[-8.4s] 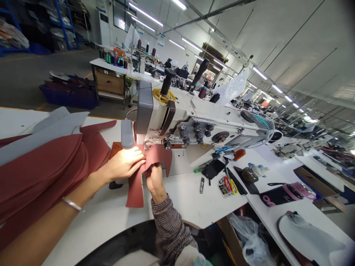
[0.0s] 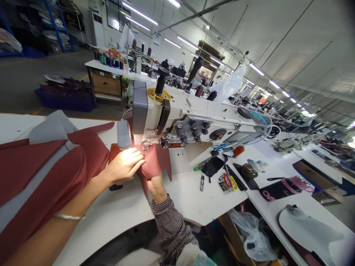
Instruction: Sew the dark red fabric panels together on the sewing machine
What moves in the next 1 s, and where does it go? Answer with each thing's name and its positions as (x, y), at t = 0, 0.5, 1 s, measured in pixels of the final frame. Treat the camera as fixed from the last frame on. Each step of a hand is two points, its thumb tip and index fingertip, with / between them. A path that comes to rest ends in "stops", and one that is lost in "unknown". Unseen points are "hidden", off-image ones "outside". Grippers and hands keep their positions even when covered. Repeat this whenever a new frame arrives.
dark red fabric panel: (153, 163) (143, 165) (143, 162)

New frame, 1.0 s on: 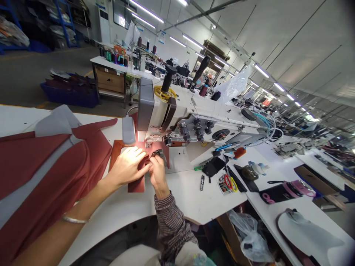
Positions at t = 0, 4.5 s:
dark red fabric panel: (25, 155) (156, 201)
right hand: (149, 157)/(150, 158) (189, 206)/(180, 204)

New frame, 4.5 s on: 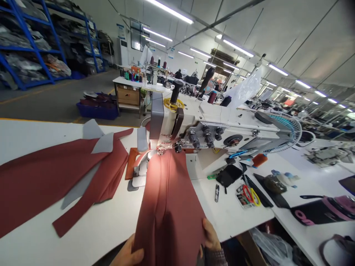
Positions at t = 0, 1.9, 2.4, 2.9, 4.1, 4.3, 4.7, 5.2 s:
dark red fabric panel: (168, 211) (169, 205) (166, 196) (165, 188) (165, 170) (166, 168) (161, 165) (156, 165)

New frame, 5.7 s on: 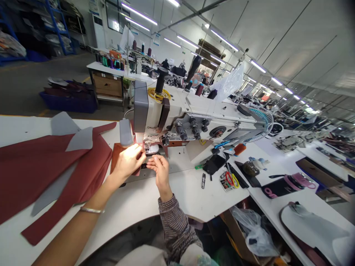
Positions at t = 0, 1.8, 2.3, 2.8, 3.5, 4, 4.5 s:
dark red fabric panel: (137, 151) (127, 154) (127, 154) (127, 154) (127, 154) hidden hidden
dark red fabric panel: (28, 170) outside (110, 252) (129, 221) (159, 200) (157, 191) (156, 191)
left hand: (143, 152)/(143, 154) (91, 150)/(78, 159) (166, 168)/(159, 179) unknown
right hand: (155, 157)/(153, 157) (165, 176)/(158, 180) (186, 184)/(170, 187) (178, 164)/(177, 159) (180, 149)/(182, 139) (174, 142)/(176, 142) (171, 142)/(173, 141)

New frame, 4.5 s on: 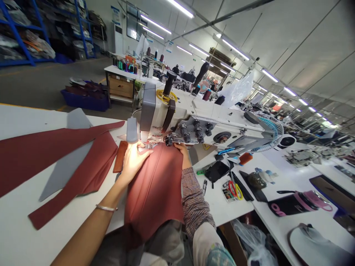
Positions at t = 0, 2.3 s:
left hand: (152, 150)/(143, 148) (151, 164)/(151, 162)

